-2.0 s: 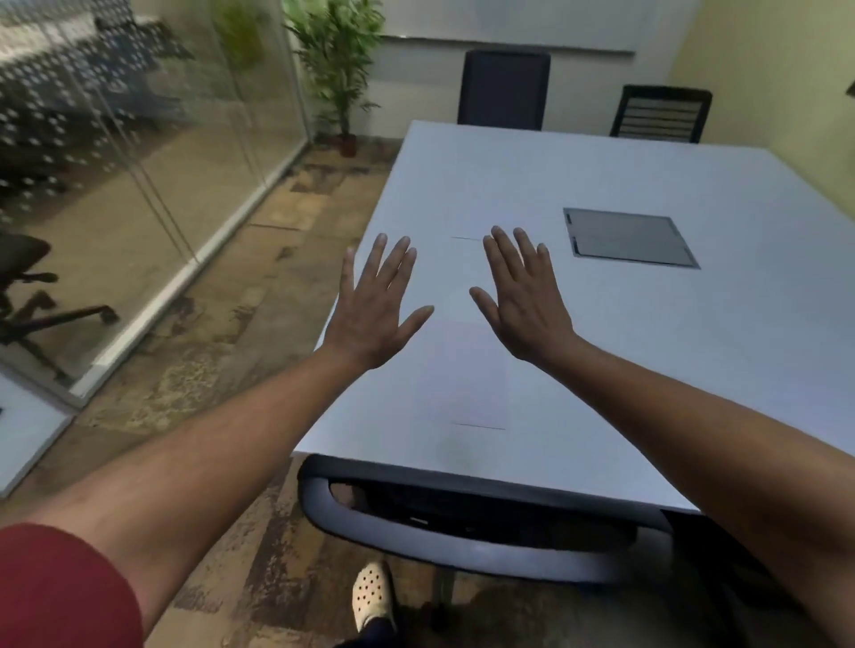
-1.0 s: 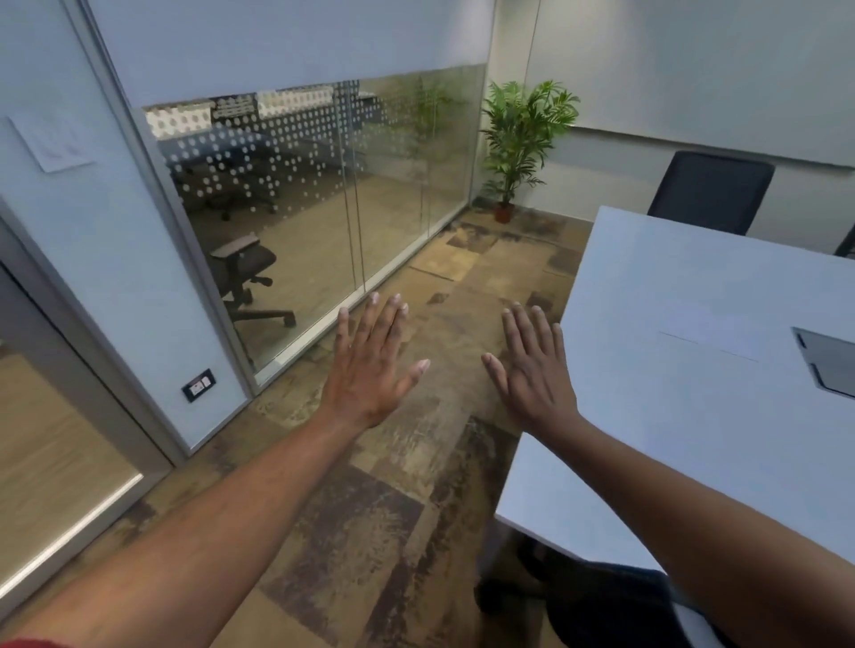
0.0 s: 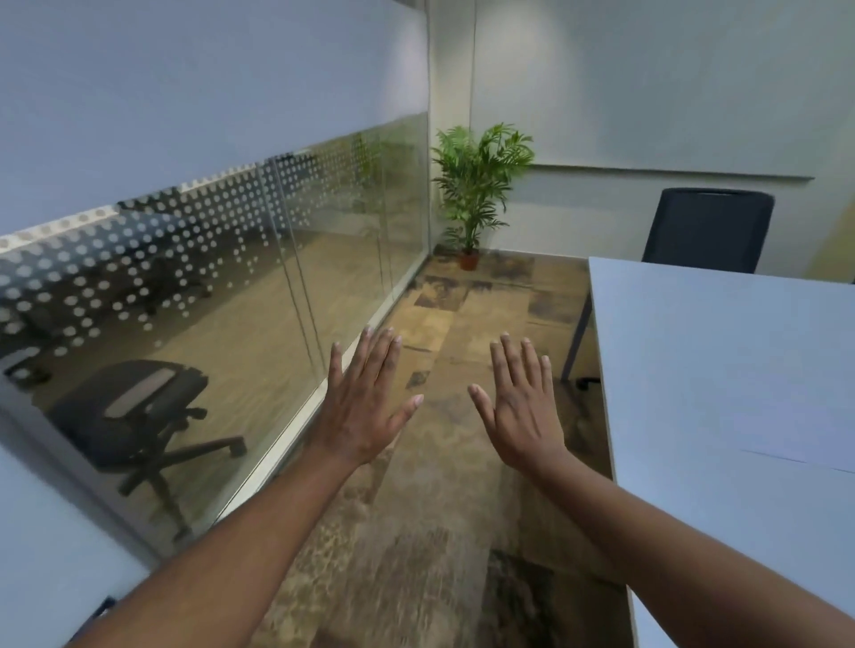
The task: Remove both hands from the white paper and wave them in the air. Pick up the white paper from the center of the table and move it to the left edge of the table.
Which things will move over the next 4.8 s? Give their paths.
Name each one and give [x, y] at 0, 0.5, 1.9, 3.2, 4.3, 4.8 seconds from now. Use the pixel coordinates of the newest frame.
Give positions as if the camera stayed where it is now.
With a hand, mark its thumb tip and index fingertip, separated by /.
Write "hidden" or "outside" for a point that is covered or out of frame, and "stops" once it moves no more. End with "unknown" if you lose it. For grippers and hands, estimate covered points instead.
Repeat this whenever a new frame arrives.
white paper sheet: [799, 430] [799, 430] [799, 430] [799, 430] [790, 421] [783, 378]
left hand: [416, 396]/[393, 337] [487, 307]/[482, 271] [748, 363]/[785, 355] [742, 405]/[786, 419] [758, 399]/[797, 411] [809, 349]/[808, 360]
right hand: [476, 383]/[498, 342] [530, 309]/[555, 294] [752, 377]/[801, 389] [847, 450]/outside [794, 434]/[814, 442] [798, 389]/[817, 395]

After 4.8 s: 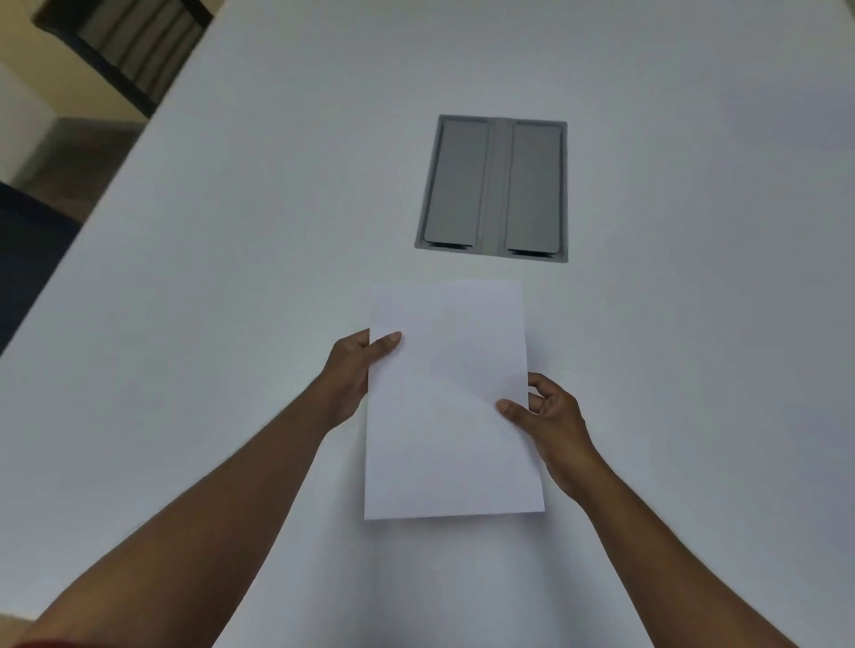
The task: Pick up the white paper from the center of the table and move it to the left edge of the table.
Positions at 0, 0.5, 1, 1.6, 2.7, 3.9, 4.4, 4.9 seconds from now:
white paper sheet: [450, 398] [253, 458] outside outside outside outside outside outside
left hand: [398, 337]/[405, 336] [148, 407]/[170, 402] outside outside outside outside outside outside
right hand: [498, 406]/[504, 382] [328, 487]/[326, 472] outside outside outside outside outside outside

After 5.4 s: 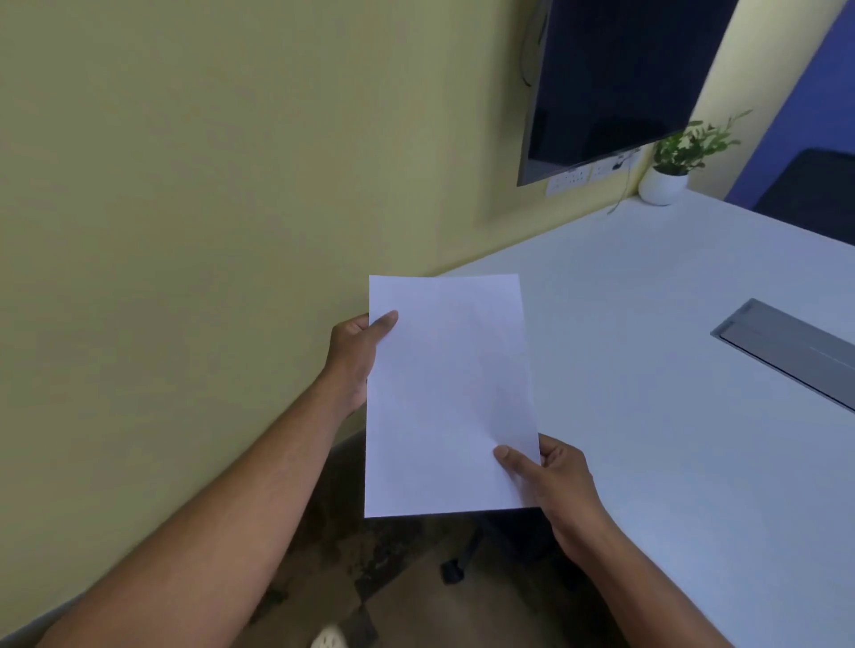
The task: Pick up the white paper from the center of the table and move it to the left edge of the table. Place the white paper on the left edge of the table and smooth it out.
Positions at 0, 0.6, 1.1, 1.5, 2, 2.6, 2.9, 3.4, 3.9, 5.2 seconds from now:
white paper sheet: [449, 394] [507, 332] [545, 334] [558, 342] [560, 376] [553, 385] [552, 382] stops
left hand: [397, 319]/[403, 324] [489, 259]/[492, 264] [539, 261]/[539, 268] [520, 314]/[523, 312] [526, 352]/[528, 347] [521, 362]/[524, 353] [526, 358]/[526, 348] [504, 375]/[524, 366] [510, 368]/[530, 359] [517, 351]/[531, 339]
right hand: [498, 446]/[497, 440] [511, 373]/[520, 374] [546, 367]/[550, 369] [559, 367]/[562, 369] [561, 408]/[564, 413] [558, 421]/[570, 424] [558, 416]/[573, 421] [549, 423]/[573, 415] [557, 407]/[578, 405] [577, 391]/[599, 385]

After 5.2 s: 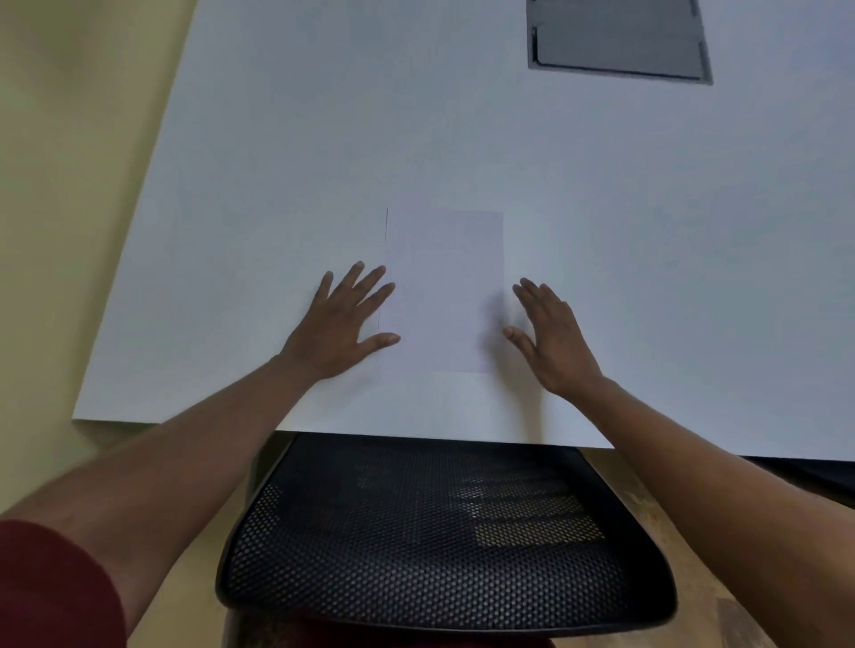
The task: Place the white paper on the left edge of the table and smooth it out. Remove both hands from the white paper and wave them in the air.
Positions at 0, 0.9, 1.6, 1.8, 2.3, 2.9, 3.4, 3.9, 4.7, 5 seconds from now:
left hand: [394, 333]/[386, 283] [408, 280]/[382, 196] [603, 414]/[606, 262] outside unknown
right hand: [508, 327]/[519, 288] [542, 276]/[560, 207] [790, 468]/outside outside unknown

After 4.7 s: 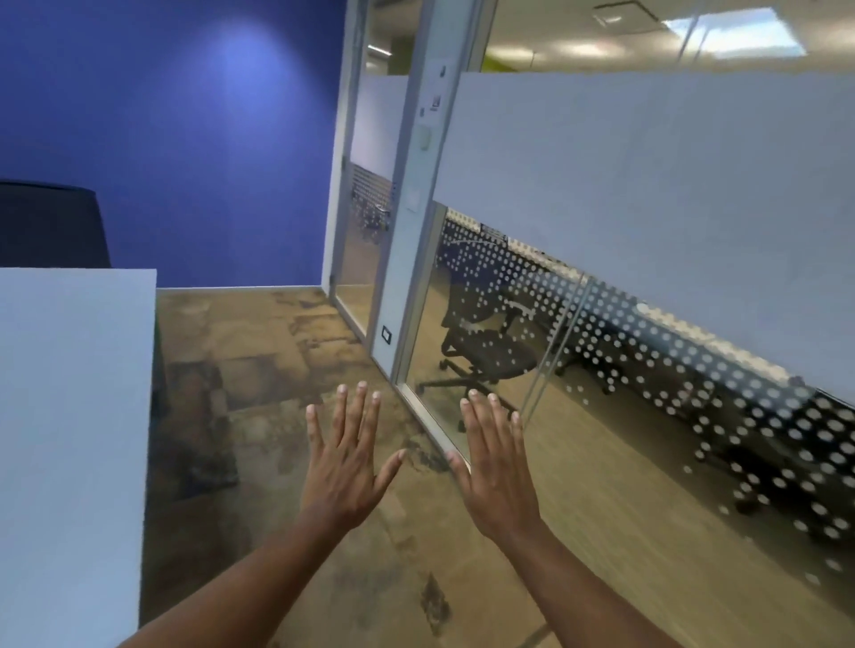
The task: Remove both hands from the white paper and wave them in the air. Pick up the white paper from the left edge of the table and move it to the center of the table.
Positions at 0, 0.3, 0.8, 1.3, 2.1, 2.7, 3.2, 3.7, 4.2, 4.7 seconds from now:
left hand: [400, 449]/[371, 394] [385, 383]/[359, 341] [310, 335]/[275, 306] [143, 361]/[81, 341] outside outside outside stops
right hand: [452, 444]/[466, 402] [427, 370]/[436, 337] [347, 327]/[344, 302] [182, 340]/[163, 311] [10, 378]/outside outside outside outside outside outside

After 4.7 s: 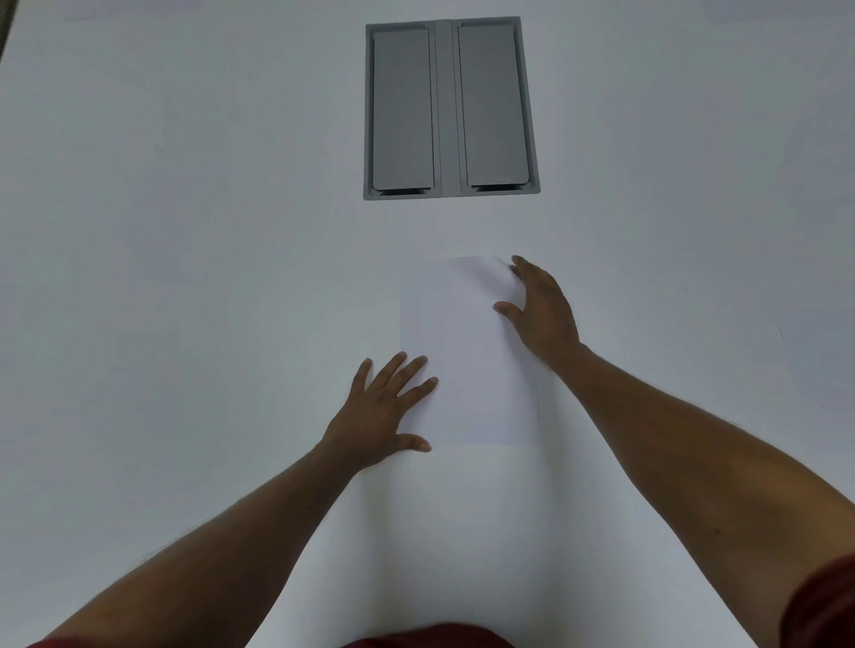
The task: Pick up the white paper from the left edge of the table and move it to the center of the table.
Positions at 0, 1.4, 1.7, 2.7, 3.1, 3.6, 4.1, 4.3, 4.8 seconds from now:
white paper sheet: [468, 349] [225, 485] [25, 638] outside outside outside outside outside outside
left hand: [432, 442]/[430, 374] [81, 450]/[106, 446] outside outside outside outside outside outside outside
right hand: [498, 303]/[519, 260] [278, 524]/[278, 501] outside/[68, 644] outside outside outside outside outside outside

